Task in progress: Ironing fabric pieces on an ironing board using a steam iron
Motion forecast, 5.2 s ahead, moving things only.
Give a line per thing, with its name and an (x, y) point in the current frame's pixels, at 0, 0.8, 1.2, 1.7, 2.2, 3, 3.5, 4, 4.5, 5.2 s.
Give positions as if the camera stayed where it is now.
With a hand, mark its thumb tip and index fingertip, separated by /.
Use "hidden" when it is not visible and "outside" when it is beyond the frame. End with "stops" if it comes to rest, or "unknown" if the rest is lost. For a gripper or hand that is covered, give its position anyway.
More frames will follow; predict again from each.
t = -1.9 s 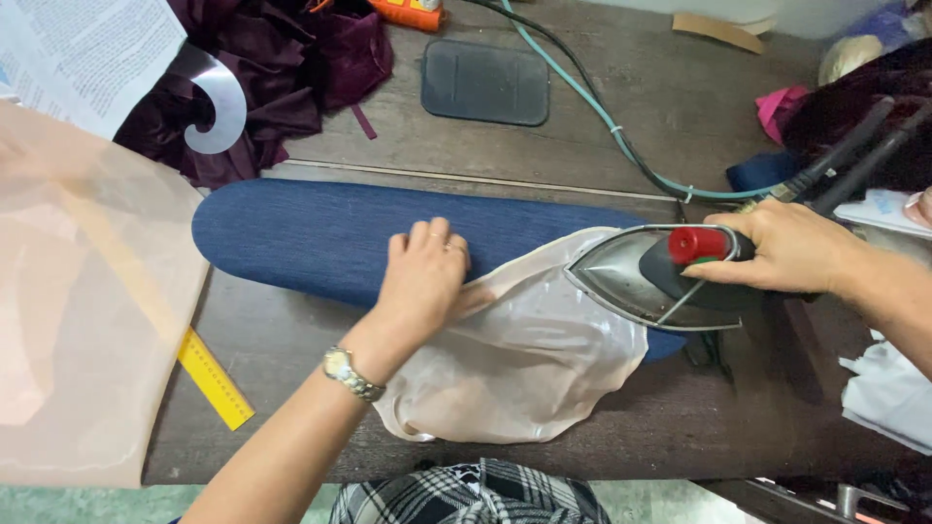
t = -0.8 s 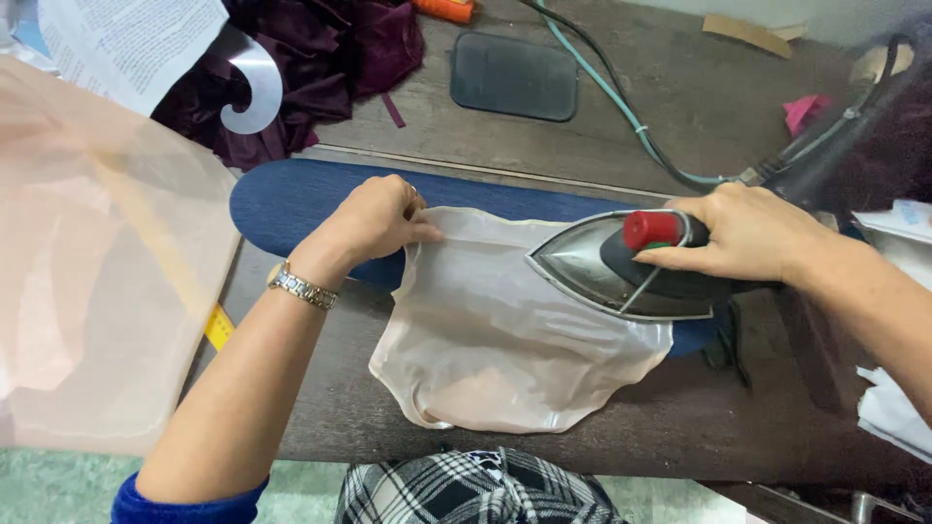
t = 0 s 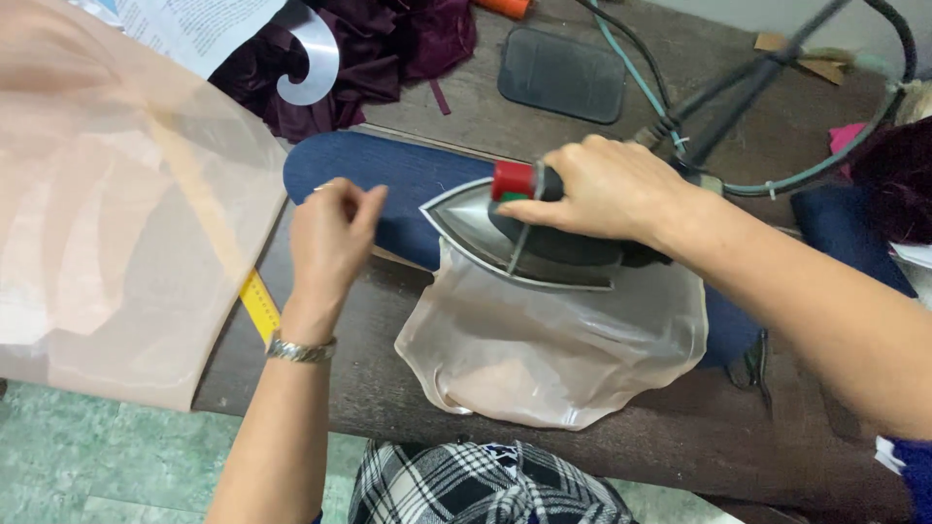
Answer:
steam iron with red knob: (539, 233) (668, 262) (775, 246) (612, 86) (575, 87) stops
pale pink satin sleeve piece: (546, 332) (546, 332) (546, 332) (546, 332) (546, 332) (540, 313) (561, 322) (569, 301) (522, 307) (535, 280)
left hand: (381, 192)/(368, 212) (428, 211)/(409, 221) (426, 205)/(409, 216) (422, 201)/(407, 215) (423, 202)/(408, 215) (459, 309)/(433, 292) (402, 320)/(389, 323) (393, 146)/(365, 158) (440, 195)/(415, 195) (449, 184)/(432, 182)
right hand: (509, 217)/(558, 208) (648, 224)/(699, 240) (773, 179)/(831, 226) (588, 43)/(626, 70) (559, 42)/(585, 37) (493, 214)/(502, 203) (760, 265)/(781, 253) (833, 316)/(866, 297) (692, 285)/(701, 274) (702, 275)/(709, 263)

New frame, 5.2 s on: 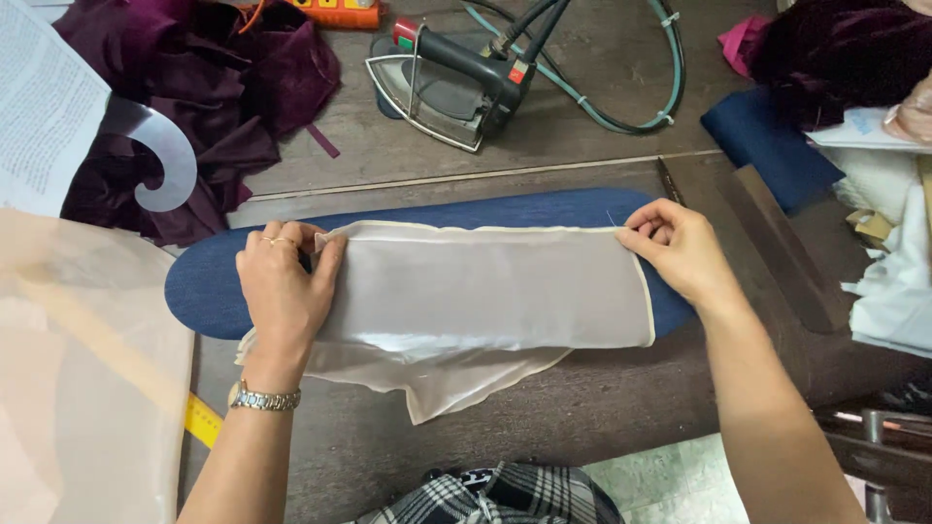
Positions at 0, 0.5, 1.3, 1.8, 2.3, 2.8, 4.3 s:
steam iron with red knob: (444, 87) (446, 86) (536, 70) (650, 286) (601, 279) (474, 264) (637, 155)
pale pink satin sleeve piece: (466, 303) (463, 291) (452, 287) (444, 300) (430, 303) (429, 310) (429, 310)
left hand: (340, 241)/(321, 247) (343, 245)/(325, 256) (343, 239)/(322, 247) (340, 241)/(320, 252) (329, 237)/(314, 251) (266, 238)/(257, 240) (280, 310)/(269, 313)
right hand: (626, 237)/(629, 222) (500, 68)/(504, 29) (507, 21)/(557, 47) (664, 284)/(656, 262) (586, 271)/(629, 266) (421, 258)/(501, 244) (611, 88)/(687, 121)

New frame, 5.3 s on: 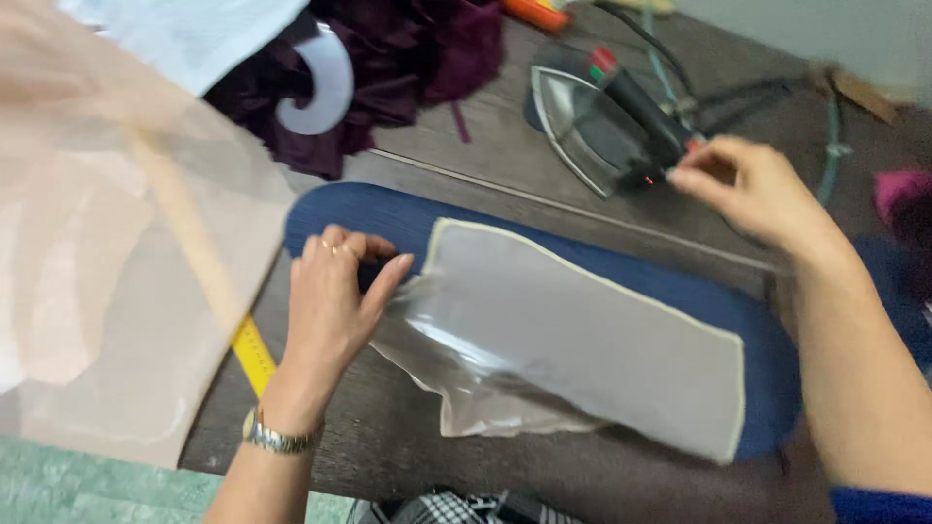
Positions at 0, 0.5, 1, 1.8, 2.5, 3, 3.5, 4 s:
steam iron with red knob: (604, 128) (604, 128) (604, 128) (604, 128) (606, 126) (847, 249) (760, 397) (601, 325)
pale pink satin sleeve piece: (561, 335) (561, 358) (595, 330) (590, 337) (556, 340) (554, 328) (538, 325) (583, 333)
left hand: (407, 264)/(387, 256) (436, 247)/(423, 244) (482, 172)/(475, 159) (446, 178)/(430, 159) (356, 258)/(352, 238) (393, 244)/(367, 249) (387, 233)/(371, 245) (355, 211)/(366, 215)
right hand: (670, 180)/(678, 175) (714, 362)/(725, 350) (758, 284)/(772, 284) (740, 177)/(756, 153) (599, 88)/(627, 114) (901, 191)/(922, 274) (789, 368)/(828, 420) (573, 291)/(654, 333)

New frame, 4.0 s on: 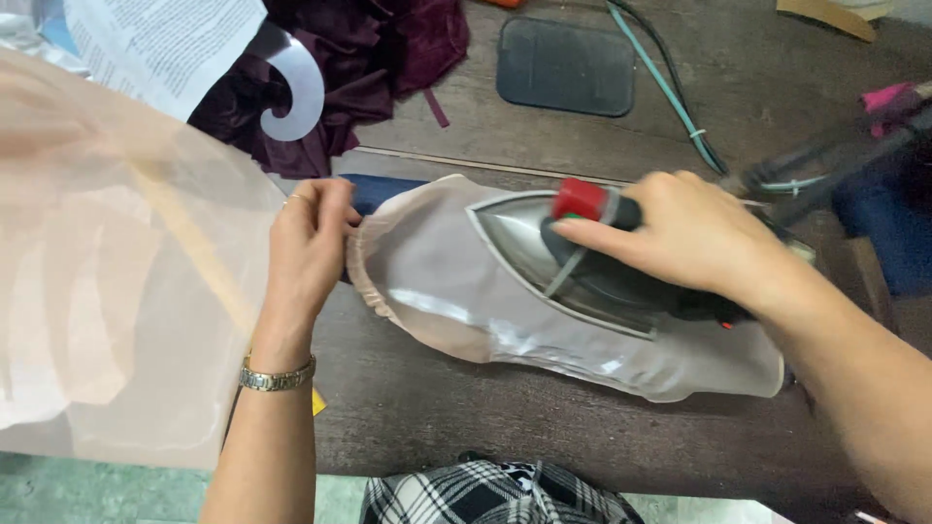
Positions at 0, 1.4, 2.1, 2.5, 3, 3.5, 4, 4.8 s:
steam iron with red knob: (590, 262) hidden (565, 84) (574, 93) stops
pale pink satin sleeve piece: (539, 306) (539, 306) (539, 306) (539, 306) (595, 277) (598, 277) (601, 246) (661, 264)
left hand: (345, 191)/(357, 196) (346, 194)/(355, 211) (343, 202)/(350, 222) (360, 198)/(357, 218) (462, 202)/(410, 192) (416, 224)/(405, 192) (421, 149)/(424, 122) (497, 261)/(506, 241)

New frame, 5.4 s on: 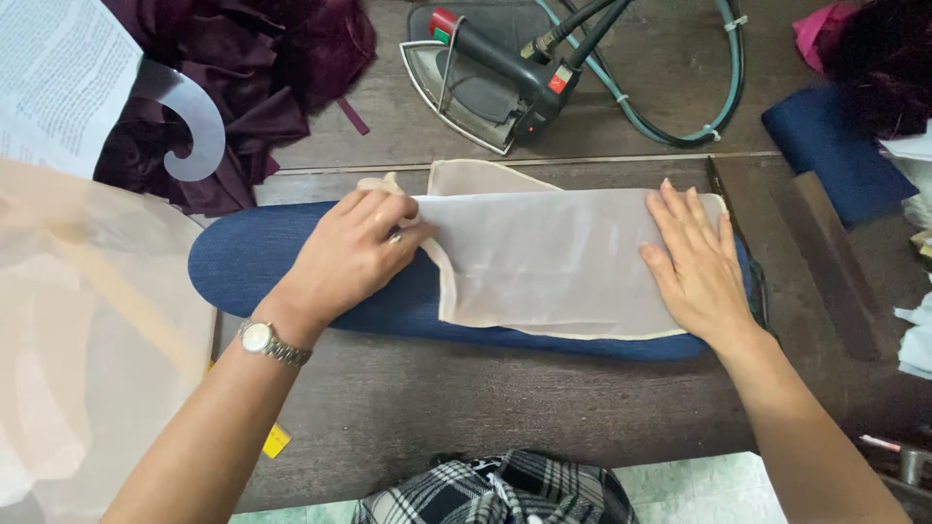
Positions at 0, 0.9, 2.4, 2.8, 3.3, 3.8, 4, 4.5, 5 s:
steam iron with red knob: (481, 82) (481, 82) (593, 67) (723, 270) (605, 272) (441, 257) (499, 270) (832, 283) (648, 104)
pale pink satin sleeve piece: (561, 259) (537, 259) (520, 273) stops
left hand: (418, 236)/(422, 232) (419, 306)/(431, 300) (408, 328)/(418, 312) (405, 317)/(416, 308) (409, 316)/(414, 308) (265, 252)/(277, 237) (328, 241)/(343, 234) (345, 248)/(345, 242) (331, 249)/(324, 231)
right hand: (645, 249)/(649, 200) (657, 259)/(658, 208) (587, 2)/(652, 60) (746, 218)/(784, 261) (582, 240)/(644, 258) (383, 254)/(470, 221) (466, 267)/(547, 249) (852, 224)/(902, 286) (616, 53)/(688, 88)

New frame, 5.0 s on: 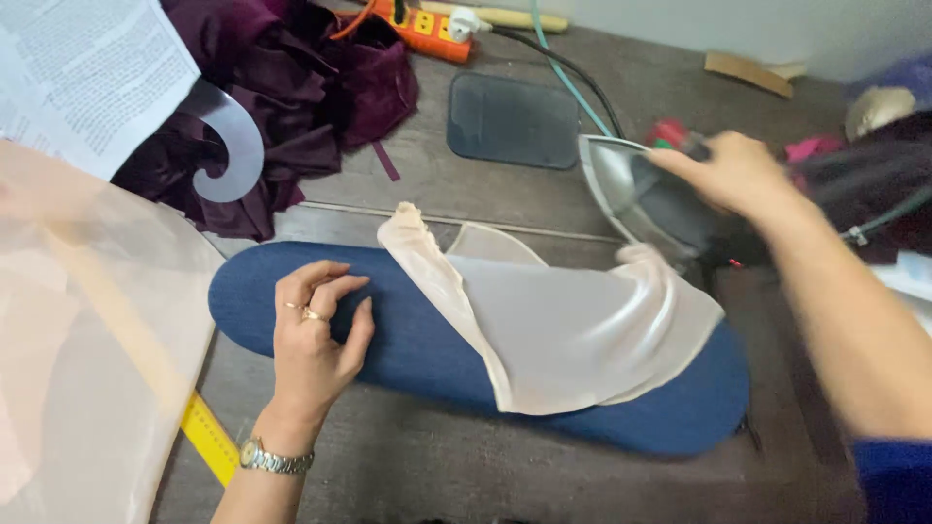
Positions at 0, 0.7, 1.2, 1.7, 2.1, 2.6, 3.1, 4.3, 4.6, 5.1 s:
steam iron with red knob: (670, 201) (498, 114) (515, 107) (515, 107) (515, 107) (515, 107) (515, 107) (515, 107) (510, 113) (577, 155)
pale pink satin sleeve piece: (553, 323) (553, 323) (493, 218) (544, 220) (484, 191) (532, 199) (554, 313) stops
left hand: (365, 297)/(364, 279) (420, 314)/(408, 272) (502, 276)/(500, 264) (549, 206)/(564, 190) (399, 101)/(402, 105) (336, 175)/(350, 196) (407, 365)/(421, 356) (417, 349)/(388, 325) (420, 361)/(388, 338) (426, 354)/(395, 336)
right hand: (648, 153)/(707, 194) (470, 74)/(523, 94) (540, 139)/(527, 99) (538, 229)/(532, 207) (617, 207)/(604, 198) (849, 233)/(839, 225) (713, 377)/(700, 367) (667, 183)/(660, 158) (514, 93)/(529, 74) (562, 99)/(602, 129)

